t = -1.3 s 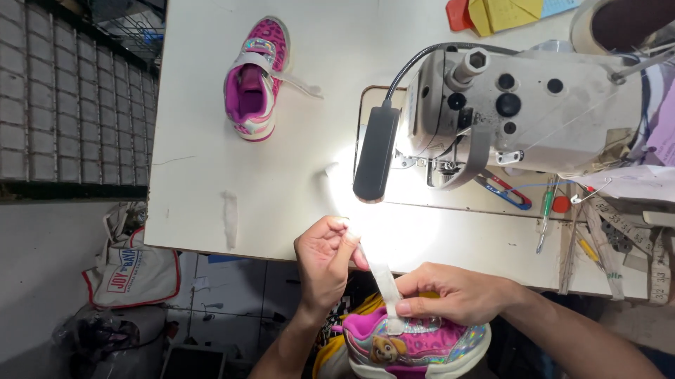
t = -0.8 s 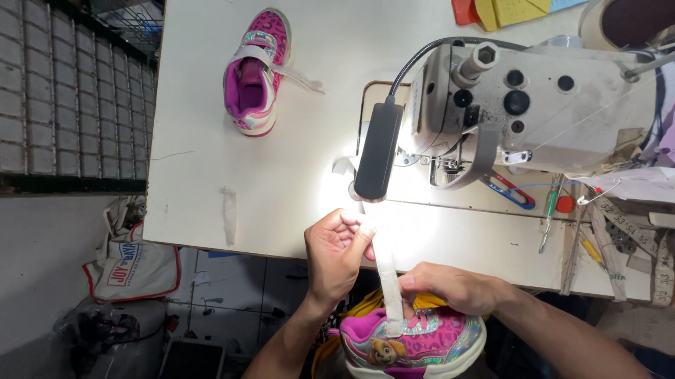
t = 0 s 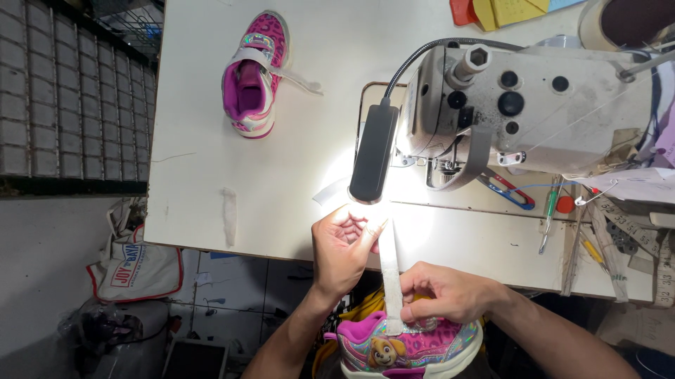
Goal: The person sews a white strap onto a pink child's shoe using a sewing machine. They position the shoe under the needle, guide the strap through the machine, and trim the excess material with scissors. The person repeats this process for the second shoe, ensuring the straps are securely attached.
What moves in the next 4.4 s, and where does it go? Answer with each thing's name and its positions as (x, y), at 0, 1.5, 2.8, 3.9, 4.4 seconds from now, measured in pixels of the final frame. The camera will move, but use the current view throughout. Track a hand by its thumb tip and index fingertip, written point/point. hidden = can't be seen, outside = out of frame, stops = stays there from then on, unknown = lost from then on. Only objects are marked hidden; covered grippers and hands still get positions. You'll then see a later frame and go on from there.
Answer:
long white strap: (386, 240) (387, 246) (402, 259) (389, 252) (414, 258)
left hand: (385, 221)/(371, 232) (377, 259)/(381, 249) (399, 281)/(398, 282) (388, 256)/(391, 270) (413, 260)/(413, 261)
right hand: (396, 319)/(399, 327) (385, 322)/(415, 327) (393, 316)/(411, 326) (392, 321)/(406, 331) (387, 317)/(391, 328)

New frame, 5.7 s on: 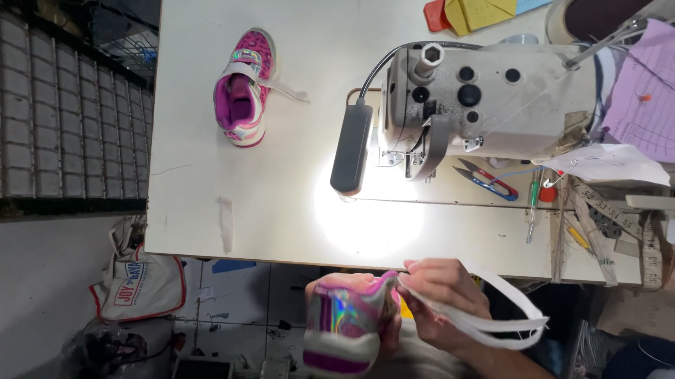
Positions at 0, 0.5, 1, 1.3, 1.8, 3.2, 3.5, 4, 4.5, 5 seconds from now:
pink child's sneaker: (350, 321) (354, 272) (344, 263) (339, 249) (337, 248) (360, 94) (360, 96) (355, 99) (355, 98) (371, 94)
long white strap: (501, 332) (448, 243) (429, 257) (416, 256) (396, 253) hidden hidden hidden hidden hidden
left hand: (399, 332)/(357, 255) (366, 292)/(359, 269) (342, 267)/(354, 225) (334, 251)/(361, 216) (325, 247)/(370, 233) (377, 100)/(391, 79) (386, 90)/(408, 74) (369, 96)/(369, 67) (374, 91)/(377, 70) (384, 90)/(398, 68)
right hand: (405, 287)/(404, 280) (405, 254)/(398, 270) (404, 257)/(397, 259) (395, 251)/(395, 255) (412, 256)/(386, 244) (381, 199)/(380, 166) (370, 202)/(377, 185) (376, 206)/(383, 206) (376, 201)/(393, 195) (378, 206)/(398, 210)

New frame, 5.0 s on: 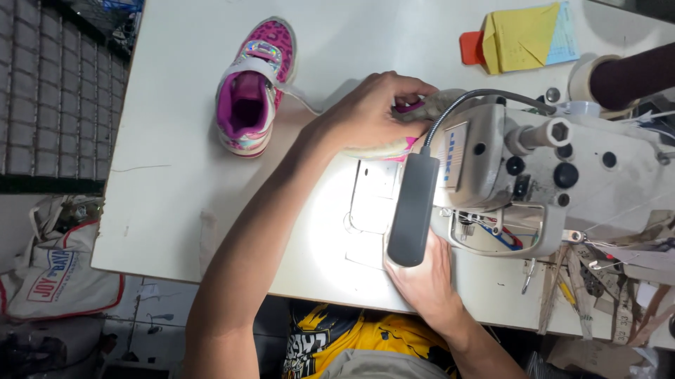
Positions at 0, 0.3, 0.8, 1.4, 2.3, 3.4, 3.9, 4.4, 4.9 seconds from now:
long white strap: hidden hidden hidden hidden hidden hidden hidden (400, 246) (382, 278)
left hand: (424, 126)/(442, 105) (420, 128)/(430, 96) (420, 131)/(429, 95) (419, 132)/(431, 95) (419, 131)/(437, 96) (419, 131)/(435, 95) (419, 132)/(436, 96) (371, 206)/(363, 206) (369, 247)/(378, 239)
right hand: (388, 243)/(411, 252) (383, 247)/(400, 245) (386, 250)/(397, 251) (384, 251)/(397, 257) (391, 250)/(400, 251) (386, 245)/(396, 255) (386, 254)/(399, 259) (395, 264)/(409, 238) (385, 280)/(403, 254)

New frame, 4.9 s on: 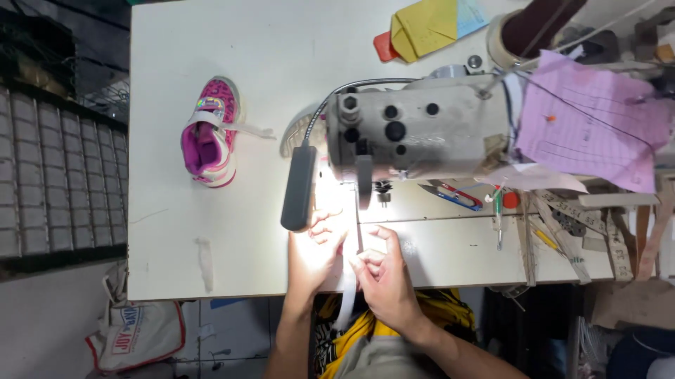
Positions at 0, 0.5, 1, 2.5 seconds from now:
left hand: (332, 233)/(335, 225) (352, 228)/(347, 223) (347, 232)/(347, 227) (323, 214)/(331, 187)
right hand: (354, 259)/(368, 234) (365, 260)/(368, 244) (358, 239)/(357, 232) (370, 168)/(385, 153)

